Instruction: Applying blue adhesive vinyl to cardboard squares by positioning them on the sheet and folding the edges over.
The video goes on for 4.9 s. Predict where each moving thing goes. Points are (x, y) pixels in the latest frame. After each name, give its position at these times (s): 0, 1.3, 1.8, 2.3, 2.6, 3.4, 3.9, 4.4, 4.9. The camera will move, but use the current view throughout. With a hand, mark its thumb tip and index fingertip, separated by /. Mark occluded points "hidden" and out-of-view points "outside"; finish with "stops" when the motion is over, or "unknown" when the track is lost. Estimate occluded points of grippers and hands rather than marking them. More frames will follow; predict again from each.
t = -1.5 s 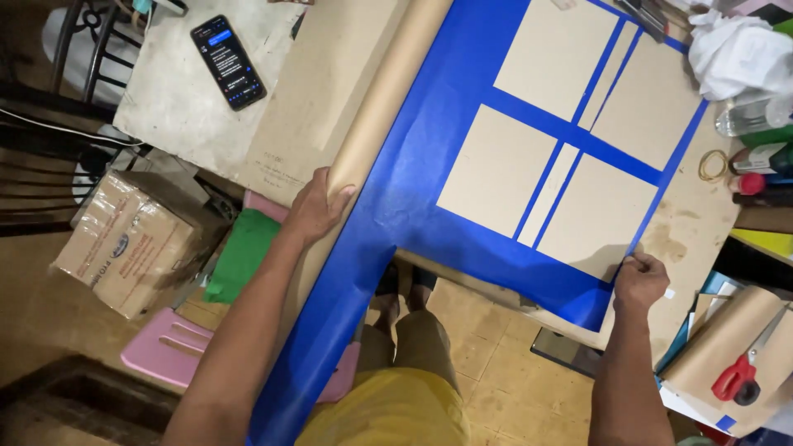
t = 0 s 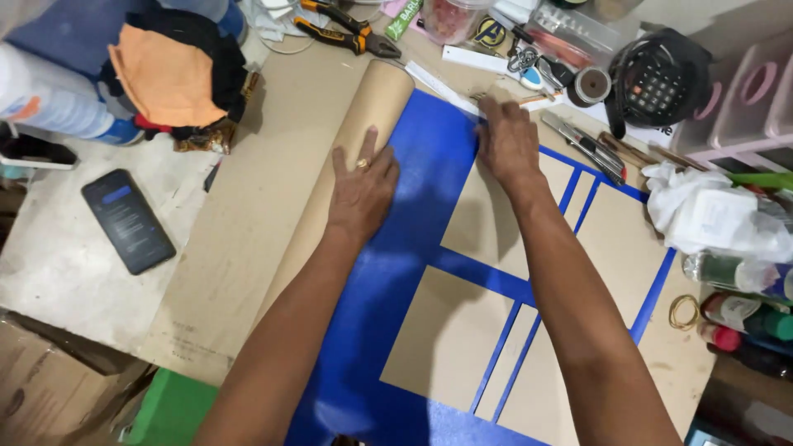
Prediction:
utility knife: (586, 146) (586, 146) (576, 181) (563, 224) (554, 256) (450, 176) (464, 134) (462, 128) (459, 122)
white paper strip: (441, 89) (446, 79) (537, 103) hidden hidden (538, 100) stops
left hand: (384, 174)/(393, 164) (406, 173)/(420, 147) (404, 170)/(432, 131) (405, 180)/(427, 133) (394, 197)/(404, 168) (398, 186)/(418, 148) (437, 150)/(451, 112) (406, 207)/(417, 183) (445, 130)/(464, 95)
right hand: (481, 128)/(483, 107) (475, 117)/(473, 106) (570, 82)/(562, 59) (576, 164)/(579, 155) (535, 259)/(538, 263) (429, 203)/(452, 176) (450, 155)/(473, 128) (429, 180)/(436, 170) (442, 141)/(467, 116)

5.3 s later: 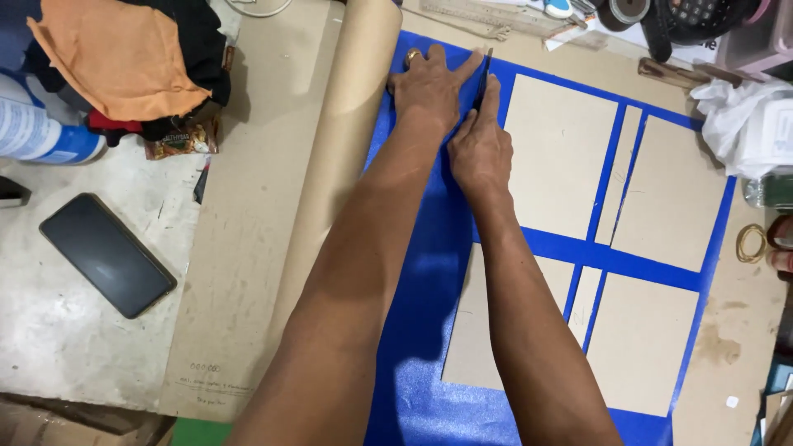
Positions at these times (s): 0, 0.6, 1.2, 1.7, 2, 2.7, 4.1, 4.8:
roll of blue vinyl with brown backing: (307, 229) (307, 229) (307, 229) (307, 229) (307, 229) (307, 229) (310, 267) (268, 291)
utility knife: (483, 84) (484, 92) (466, 187) (464, 203) (447, 271) (413, 441) outside (534, 360)
left hand: (463, 109)/(478, 52) (456, 110)/(481, 52) (438, 123)/(464, 68) (408, 330)/(418, 227) (394, 334)/(417, 229) (373, 428)/(385, 312) (318, 408)/(266, 352) (270, 437)/(232, 377)
right hand: (474, 111)/(495, 74) (477, 121)/(495, 84) (458, 210)/(474, 171) (457, 215)/(471, 178) (445, 278)/(455, 240) (415, 437)/(426, 389) outside (489, 337)/(486, 341)

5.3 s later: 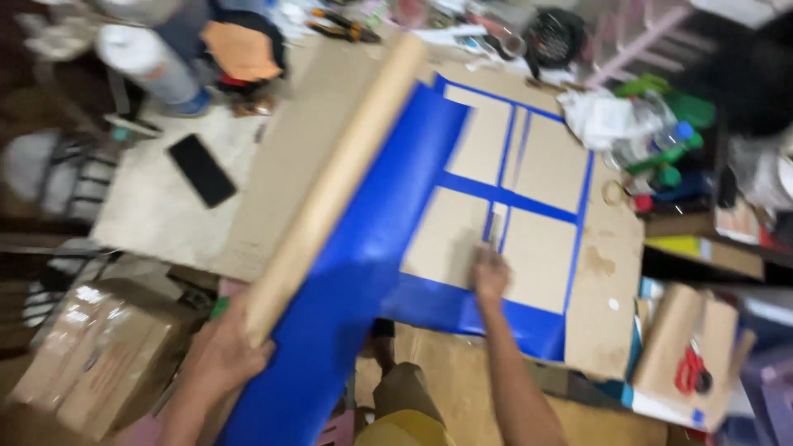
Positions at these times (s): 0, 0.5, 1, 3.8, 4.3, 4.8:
roll of blue vinyl with brown backing: (279, 285) (377, 283) (395, 285) (555, 444) (685, 395) outside
utility knife: (494, 233) (538, 262) stops
left hand: (269, 342)/(255, 286) (343, 361)/(338, 289) outside outside unknown
right hand: (482, 246)/(478, 256) (379, 308)/(368, 294) (399, 347)/(424, 279) outside outside outside

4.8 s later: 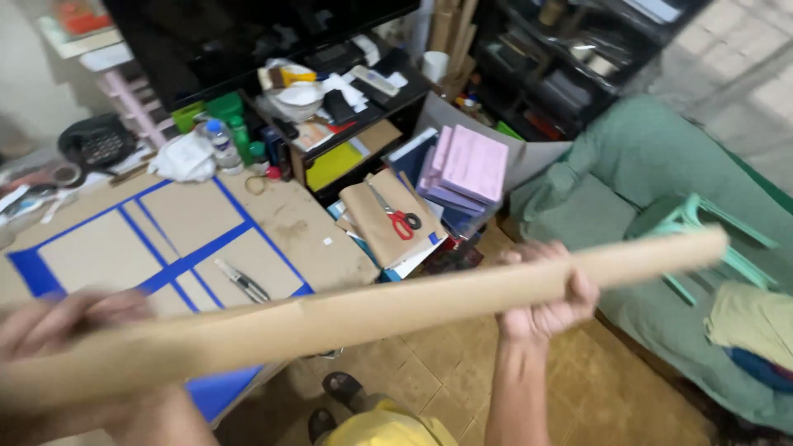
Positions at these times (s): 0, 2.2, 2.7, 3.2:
roll of blue vinyl with brown backing: (359, 316) (693, 97) (709, 66) (738, 48)
left hand: (173, 374)/(123, 370) (726, 110)/(712, 107) (765, 82)/(762, 75) (764, 68)/(744, 70)

